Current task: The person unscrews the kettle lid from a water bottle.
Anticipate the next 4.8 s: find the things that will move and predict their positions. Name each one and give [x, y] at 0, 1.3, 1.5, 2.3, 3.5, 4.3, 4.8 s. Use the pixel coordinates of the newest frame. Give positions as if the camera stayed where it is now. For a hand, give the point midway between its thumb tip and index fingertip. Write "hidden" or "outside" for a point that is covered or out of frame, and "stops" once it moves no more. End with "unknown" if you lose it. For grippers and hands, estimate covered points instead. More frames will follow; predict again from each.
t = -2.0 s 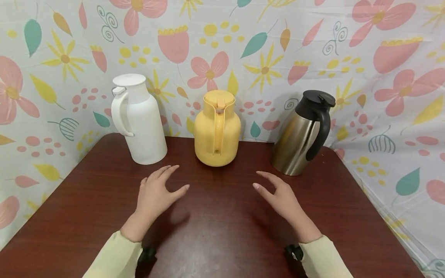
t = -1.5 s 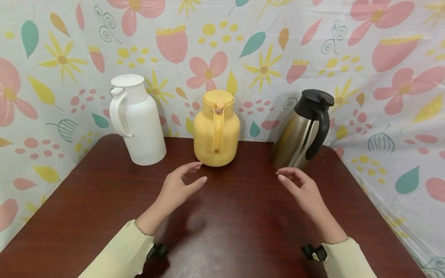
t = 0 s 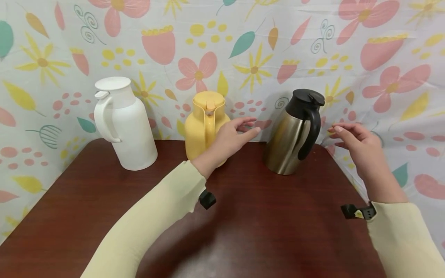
steel kettle with black handle: [291, 137] [291, 137] [291, 136] [293, 136] [293, 141] [292, 145] [290, 149]
black kettle lid with lever: [309, 97] [309, 97] [309, 96] [309, 96] [309, 100] [308, 104] [307, 107]
left hand: [266, 124] [279, 124] [284, 128] [288, 129] [288, 133] [286, 137] [284, 141]
right hand: [341, 128] [329, 123] [323, 125] [318, 127] [318, 131] [318, 135] [317, 140]

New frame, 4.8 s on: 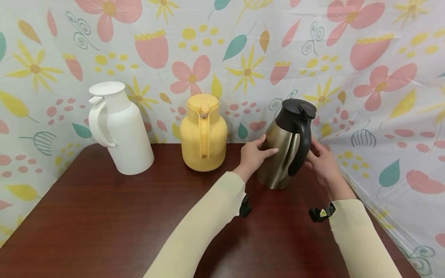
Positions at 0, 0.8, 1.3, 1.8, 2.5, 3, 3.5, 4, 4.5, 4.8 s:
steel kettle with black handle: [284, 149] [276, 158] [270, 163] [264, 168] [249, 176] [237, 183] [226, 187] [213, 188] [208, 188] [207, 188]
black kettle lid with lever: [299, 107] [291, 115] [285, 119] [277, 122] [259, 130] [245, 135] [230, 138] [215, 138] [208, 139] [209, 139]
left hand: [278, 141] [270, 151] [264, 156] [256, 161] [240, 171] [227, 176] [212, 180] [199, 180] [193, 181] [193, 180]
right hand: [311, 139] [306, 150] [301, 154] [294, 158] [280, 167] [267, 173] [255, 177] [242, 178] [236, 179] [241, 175]

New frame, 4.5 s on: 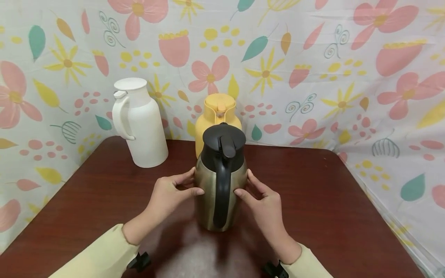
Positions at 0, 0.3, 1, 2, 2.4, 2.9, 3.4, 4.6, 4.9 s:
left hand: [206, 178] [206, 178] [207, 178] [208, 140] [239, 137] [241, 141] [239, 140] [241, 139] [241, 144]
right hand: [249, 180] [254, 176] [221, 194] [224, 201] [224, 202] stops

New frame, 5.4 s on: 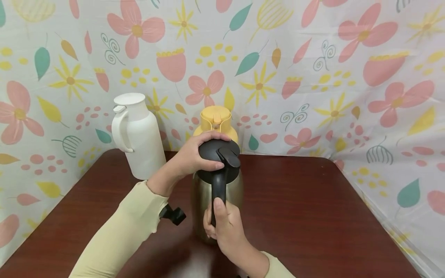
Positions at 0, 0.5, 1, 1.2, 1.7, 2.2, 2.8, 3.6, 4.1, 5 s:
left hand: [234, 152] [234, 151] [233, 144] [229, 142] [233, 153] [232, 152] [231, 148] [231, 149] [231, 150] [230, 144]

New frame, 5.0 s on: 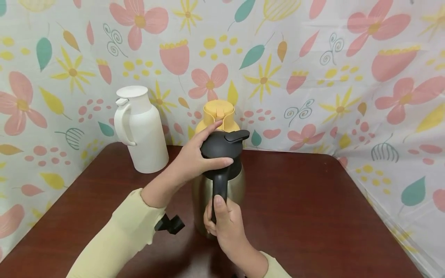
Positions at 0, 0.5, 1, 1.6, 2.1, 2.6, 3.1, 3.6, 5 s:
left hand: [234, 140] [236, 144] [236, 144] [237, 141] [231, 137] [237, 142] [235, 137] [229, 139] [225, 136]

